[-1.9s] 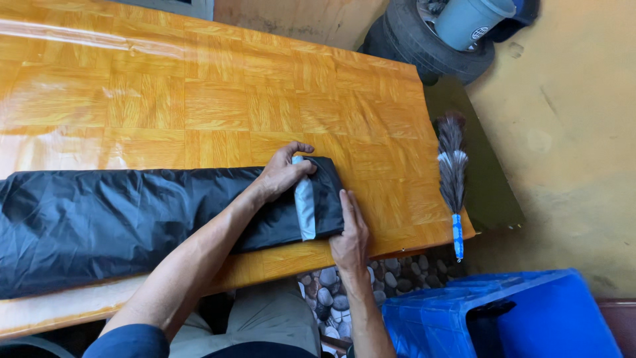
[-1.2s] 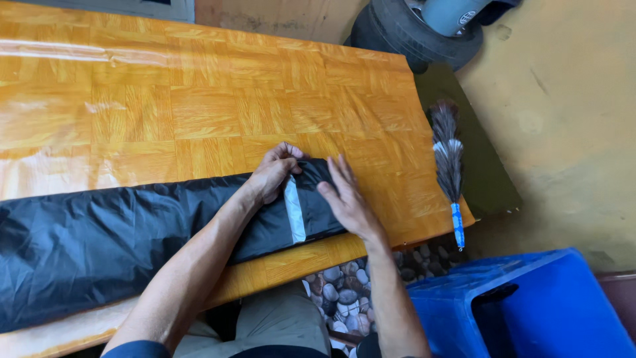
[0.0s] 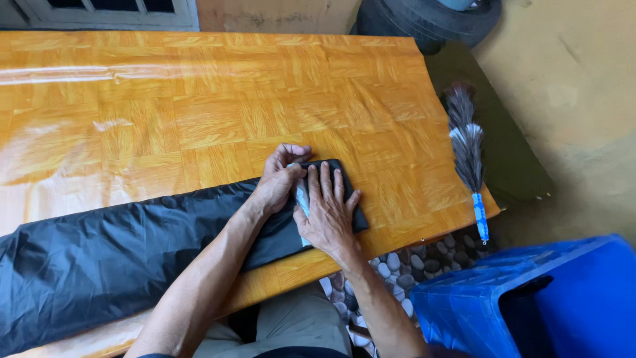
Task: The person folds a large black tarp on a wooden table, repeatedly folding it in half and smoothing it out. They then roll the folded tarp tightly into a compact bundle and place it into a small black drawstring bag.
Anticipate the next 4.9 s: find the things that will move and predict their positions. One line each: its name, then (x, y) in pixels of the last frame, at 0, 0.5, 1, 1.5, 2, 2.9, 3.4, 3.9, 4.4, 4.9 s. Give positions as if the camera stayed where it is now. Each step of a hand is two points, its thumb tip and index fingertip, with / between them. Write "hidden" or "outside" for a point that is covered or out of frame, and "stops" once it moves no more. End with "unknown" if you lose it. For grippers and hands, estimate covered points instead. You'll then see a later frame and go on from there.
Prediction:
black tarp with gray strip: (174, 249) (174, 245) (174, 248) (179, 248) (187, 234) (174, 246) (167, 247) (177, 242) (184, 213) (176, 224)
left hand: (306, 178)/(305, 156) (302, 168)/(293, 153) (300, 176)/(312, 173) (299, 174)/(299, 157) (301, 181)/(295, 155) (283, 233)/(290, 195) (303, 220)/(305, 188) (304, 227)/(296, 188) (300, 217)/(296, 178) (301, 218)/(293, 185)
right hand: (299, 217)/(311, 174) (307, 225)/(314, 175) (287, 216)/(313, 176) (287, 204)/(314, 174) (293, 206)/(303, 173) (293, 201)/(294, 175) (304, 204)/(312, 171) (299, 197)/(293, 172) (298, 190)/(296, 163) (296, 192)/(299, 160)

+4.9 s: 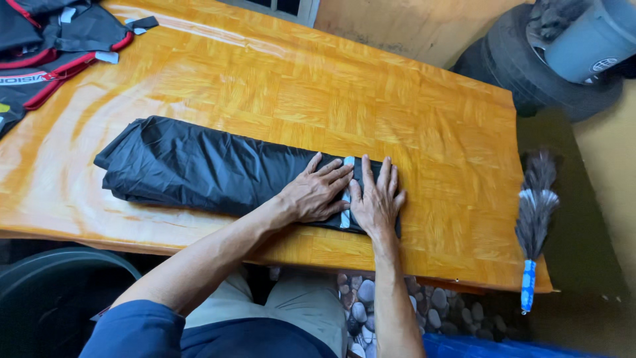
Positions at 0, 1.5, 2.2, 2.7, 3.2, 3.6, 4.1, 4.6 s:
black tarp with gray strip: (248, 176) (219, 174) (219, 170) (225, 175) (225, 177) (239, 175) (278, 165) (276, 168)
left hand: (350, 213)/(354, 181) (319, 154)/(312, 132) (300, 147)/(291, 121) (294, 191)/(295, 161) (292, 193)/(297, 163) (302, 193)/(306, 163) (300, 183)/(291, 159) (257, 173)/(227, 175)
right hand: (354, 189)/(367, 162) (318, 239)/(300, 184) (307, 175)/(315, 152) (301, 172)/(315, 151) (302, 173)/(311, 149) (309, 176)/(308, 150) (322, 170)/(335, 149) (322, 168)/(336, 149)

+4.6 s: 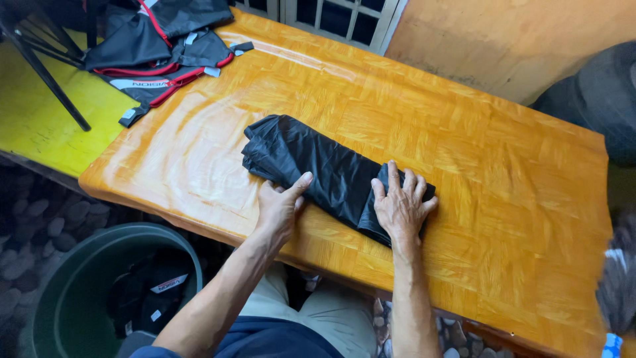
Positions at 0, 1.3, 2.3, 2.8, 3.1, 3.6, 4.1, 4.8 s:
black tarp with gray strip: (333, 179) (369, 193) (364, 192) (363, 195) (362, 195) (366, 200) stops
left hand: (315, 180)/(288, 179) (318, 191)/(348, 170) (372, 204)/(386, 180) (365, 204)/(379, 179) (365, 204)/(380, 178) (365, 210)/(380, 183) (383, 210)/(384, 186) (371, 210)/(388, 183)
right hand: (376, 185)/(392, 170) (376, 188)/(392, 171) (383, 193)/(393, 170) (382, 192)/(393, 173) (382, 191)/(393, 173) (382, 194)/(405, 173) (386, 199)/(405, 174) (384, 196)/(424, 176)

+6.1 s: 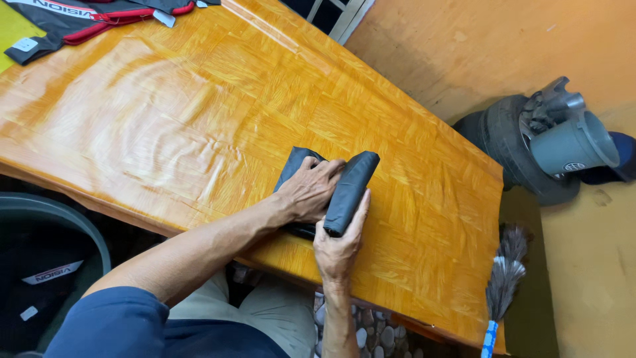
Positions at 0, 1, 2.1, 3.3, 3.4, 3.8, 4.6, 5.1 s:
black tarp with gray strip: (326, 194) (321, 180) (318, 184) (347, 218) (345, 217) (337, 215) (342, 214) (354, 205)
left hand: (336, 217)/(337, 188) (314, 221)/(328, 189) (308, 205)/(320, 157) (352, 255)/(333, 186) (348, 258)/(331, 188) (341, 241)/(317, 198) (323, 218)/(313, 195) (337, 225)/(316, 193)
right hand: (327, 224)/(371, 194) (304, 222)/(324, 180) (306, 226)/(311, 186) (358, 249)/(394, 203) (350, 248)/(383, 208) (344, 221)/(376, 206) (304, 200)/(330, 203) (316, 171)/(331, 192)

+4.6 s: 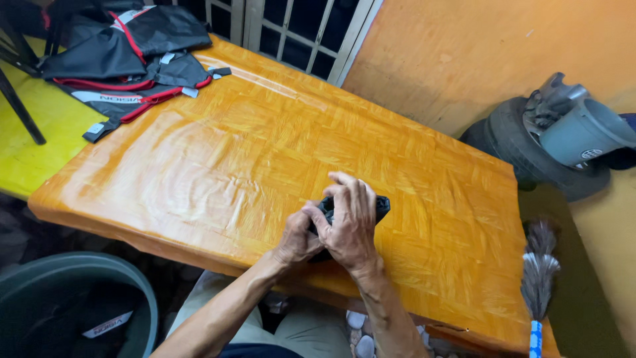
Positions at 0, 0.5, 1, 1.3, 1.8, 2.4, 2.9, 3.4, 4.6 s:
black tarp with gray strip: (346, 221) (357, 212) (338, 199) (337, 199) (344, 201) (352, 209) (348, 205) (334, 206) (335, 206)
left hand: (334, 230)/(322, 211) (347, 235)/(324, 209) (336, 197)/(330, 164) (329, 186)/(328, 164) (333, 198)/(338, 170) (337, 217)/(345, 194) (337, 217)/(318, 173) (328, 191)/(327, 165) (326, 198)/(320, 180)
right hand: (306, 207)/(330, 208) (317, 185)/(333, 202) (329, 175)/(333, 168) (332, 182)/(332, 171) (368, 183)/(364, 185) (367, 196)/(389, 206) (328, 175)/(343, 181) (332, 166)/(333, 160) (330, 218)/(336, 201)

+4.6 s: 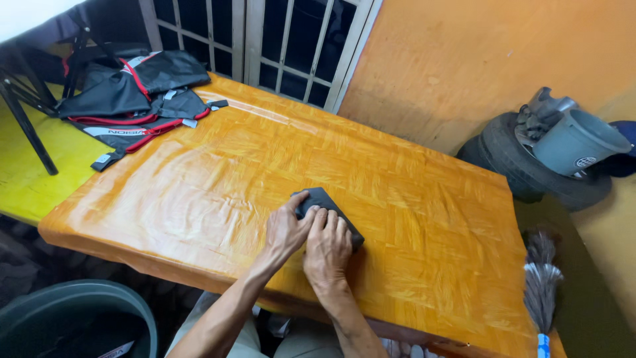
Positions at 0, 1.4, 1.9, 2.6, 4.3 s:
black tarp with gray strip: (326, 219) (335, 232) (332, 239) (319, 227) hidden
black pouch with red zipper: (167, 72) (167, 72) (167, 72) (167, 72) (148, 60)
left hand: (317, 211)/(311, 196) (337, 193)/(323, 197) (345, 203)/(336, 203) (319, 187)/(319, 192) unknown
right hand: (321, 230)/(326, 213) (349, 185)/(350, 208) (348, 183)/(349, 202) (344, 203)/(345, 221) (138, 108)/(156, 100)

